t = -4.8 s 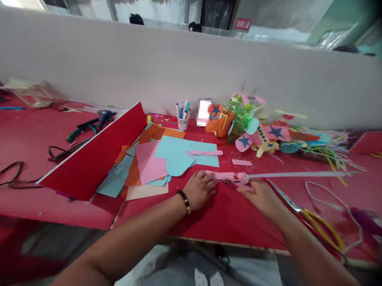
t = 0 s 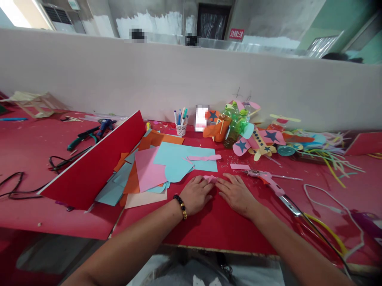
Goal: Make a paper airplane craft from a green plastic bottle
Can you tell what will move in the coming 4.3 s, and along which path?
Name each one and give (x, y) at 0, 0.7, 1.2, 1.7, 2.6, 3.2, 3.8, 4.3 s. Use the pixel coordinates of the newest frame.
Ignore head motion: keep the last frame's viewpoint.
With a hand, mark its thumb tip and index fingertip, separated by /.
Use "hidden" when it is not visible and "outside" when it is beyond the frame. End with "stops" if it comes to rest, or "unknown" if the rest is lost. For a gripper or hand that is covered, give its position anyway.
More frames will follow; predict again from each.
wide rounded pink paper strip: (211, 179) (211, 173) (217, 174) (211, 178) (215, 190) (212, 190) (212, 188) (207, 179)
left hand: (213, 196)/(216, 184) (212, 190)/(218, 178) (208, 182)/(212, 180) (209, 176)/(207, 182) (210, 182)/(205, 184) (210, 177)/(204, 177) (215, 185)/(207, 185) (211, 177)/(206, 177)
right hand: (221, 192)/(214, 184) (220, 178)/(218, 169) (224, 176)/(222, 170) (220, 180)/(218, 175) (222, 184)/(219, 186) (216, 187)/(214, 187) (213, 183)/(214, 183) (212, 186)/(212, 186)

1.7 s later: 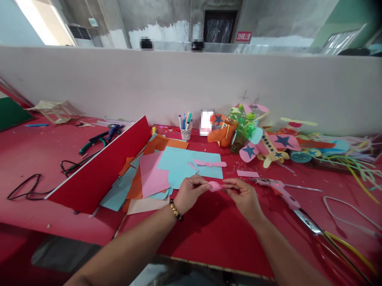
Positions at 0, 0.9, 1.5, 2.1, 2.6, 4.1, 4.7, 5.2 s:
wide rounded pink paper strip: (215, 187) (218, 201) (215, 200) (216, 198) (211, 188) (215, 190) (215, 194) (215, 194)
left hand: (212, 185)/(211, 191) (213, 191)/(209, 193) (213, 186)/(207, 185) (219, 194)/(211, 194) (214, 186)/(210, 186) (218, 193)/(215, 194) (219, 196)/(216, 196) (219, 196)/(216, 196)
right hand: (225, 189)/(223, 183) (227, 194)/(223, 196) (220, 197)/(218, 196) (217, 193)/(218, 192) (216, 195)/(216, 195) (217, 195)/(219, 200) stops

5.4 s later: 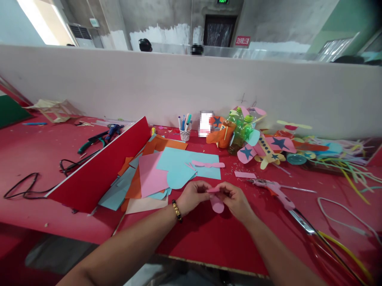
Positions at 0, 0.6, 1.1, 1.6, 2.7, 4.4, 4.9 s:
wide rounded pink paper strip: (216, 199) (214, 200) (202, 186) (190, 167) (201, 166) (190, 164) (200, 154)
long pink paper strip: (208, 164) (208, 164) (208, 164) (210, 165) (214, 159) (206, 150) (211, 142)
light blue rectangular paper sheet: (189, 161) (189, 161) (189, 161) (189, 161) (189, 161) (224, 210) (222, 212)
rounded light blue paper scrap: (179, 177) (179, 177) (179, 177) (182, 181) (210, 175) (198, 172) (209, 159)
left hand: (217, 196)/(214, 193) (214, 194)/(208, 190) (200, 179)/(202, 177) (187, 169)/(194, 166) (207, 162)/(203, 161) (198, 158)/(196, 155) (207, 141)/(205, 139)
right hand: (216, 193)/(215, 192) (215, 194)/(213, 185) (215, 193)/(213, 184) (218, 190)/(215, 184) (220, 186)/(217, 183) (210, 262)/(208, 244) (212, 261)/(210, 254)

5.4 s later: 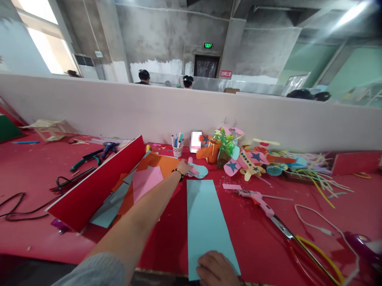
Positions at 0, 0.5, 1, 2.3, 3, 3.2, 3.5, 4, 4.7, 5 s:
light blue rectangular paper sheet: (208, 222) (204, 217) (201, 219) (202, 214) (202, 220) (201, 222) (201, 222) (201, 222) (204, 216) (206, 222)
green plastic bottle: (225, 153) hidden hidden (226, 151) (233, 152) (229, 178) (220, 207) (213, 233) (215, 237) (216, 237)
left hand: (192, 163)/(189, 162) (191, 242)/(191, 253) (196, 264)/(208, 265) (191, 193)/(193, 202) (192, 194)/(193, 202) (194, 200)/(188, 177) (197, 216)/(196, 193) (191, 246)/(189, 217) (191, 248)/(193, 221) (191, 248)/(194, 221)
right hand: (200, 274)/(199, 271) (198, 261)/(194, 261) (204, 256)/(194, 254) (231, 143)/(232, 134) (245, 143)/(251, 141) (255, 175)/(258, 174) (250, 211)/(250, 206) (236, 269)/(232, 252) outside/(202, 267) outside

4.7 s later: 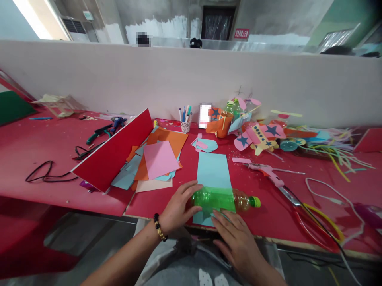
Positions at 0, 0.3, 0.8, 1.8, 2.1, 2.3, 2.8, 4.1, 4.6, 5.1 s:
light blue rectangular paper sheet: (214, 183) (218, 187) (217, 186) (221, 181) (221, 181) (221, 181) (221, 180) (223, 180) (222, 178) (221, 176)
pink airplane craft with blue stars: (258, 136) (258, 136) (258, 136) (258, 136) (258, 136) (258, 136) (258, 136) (244, 153) (255, 146) (269, 137)
left hand: (201, 208)/(204, 187) (202, 208)/(204, 187) (201, 205)/(205, 186) (206, 206)/(207, 186) (207, 202)/(208, 185) (206, 198)/(208, 185) (207, 195)/(207, 184) stops
right hand: (220, 239)/(212, 222) (229, 247)/(222, 245) (234, 231)/(226, 228) (243, 207)/(243, 207) (242, 206)/(240, 205) (242, 206)/(239, 205) (243, 220)/(239, 210) (246, 149)/(242, 140) unknown

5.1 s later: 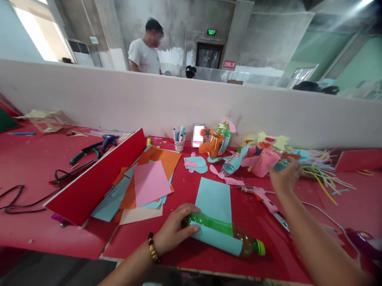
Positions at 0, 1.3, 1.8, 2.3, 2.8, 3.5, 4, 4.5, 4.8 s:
light blue rectangular paper sheet: (214, 205) (214, 199) (214, 199) (212, 204) (214, 206) (213, 202) (204, 181) (203, 185) (204, 185)
green plastic bottle: (223, 230) (214, 221) (215, 222) (225, 230) (224, 232) (224, 229) (210, 194) (207, 193) (207, 193)
light blue airplane craft with pink wings: (235, 162) (236, 139) (239, 138) stops
left hand: (199, 227)/(201, 212) (198, 231)/(201, 212) (198, 229)/(201, 211) (199, 229)/(201, 213) (200, 230)/(201, 214) (199, 227)/(200, 212) (192, 193)/(193, 187) stops
right hand: (264, 164)/(278, 155) (237, 130)/(240, 131) (243, 125)/(256, 124) (218, 195)/(214, 182) (215, 200)/(214, 185) (206, 179)/(206, 175) (205, 168)/(205, 162) (218, 196)/(217, 191) (219, 195)/(217, 191)

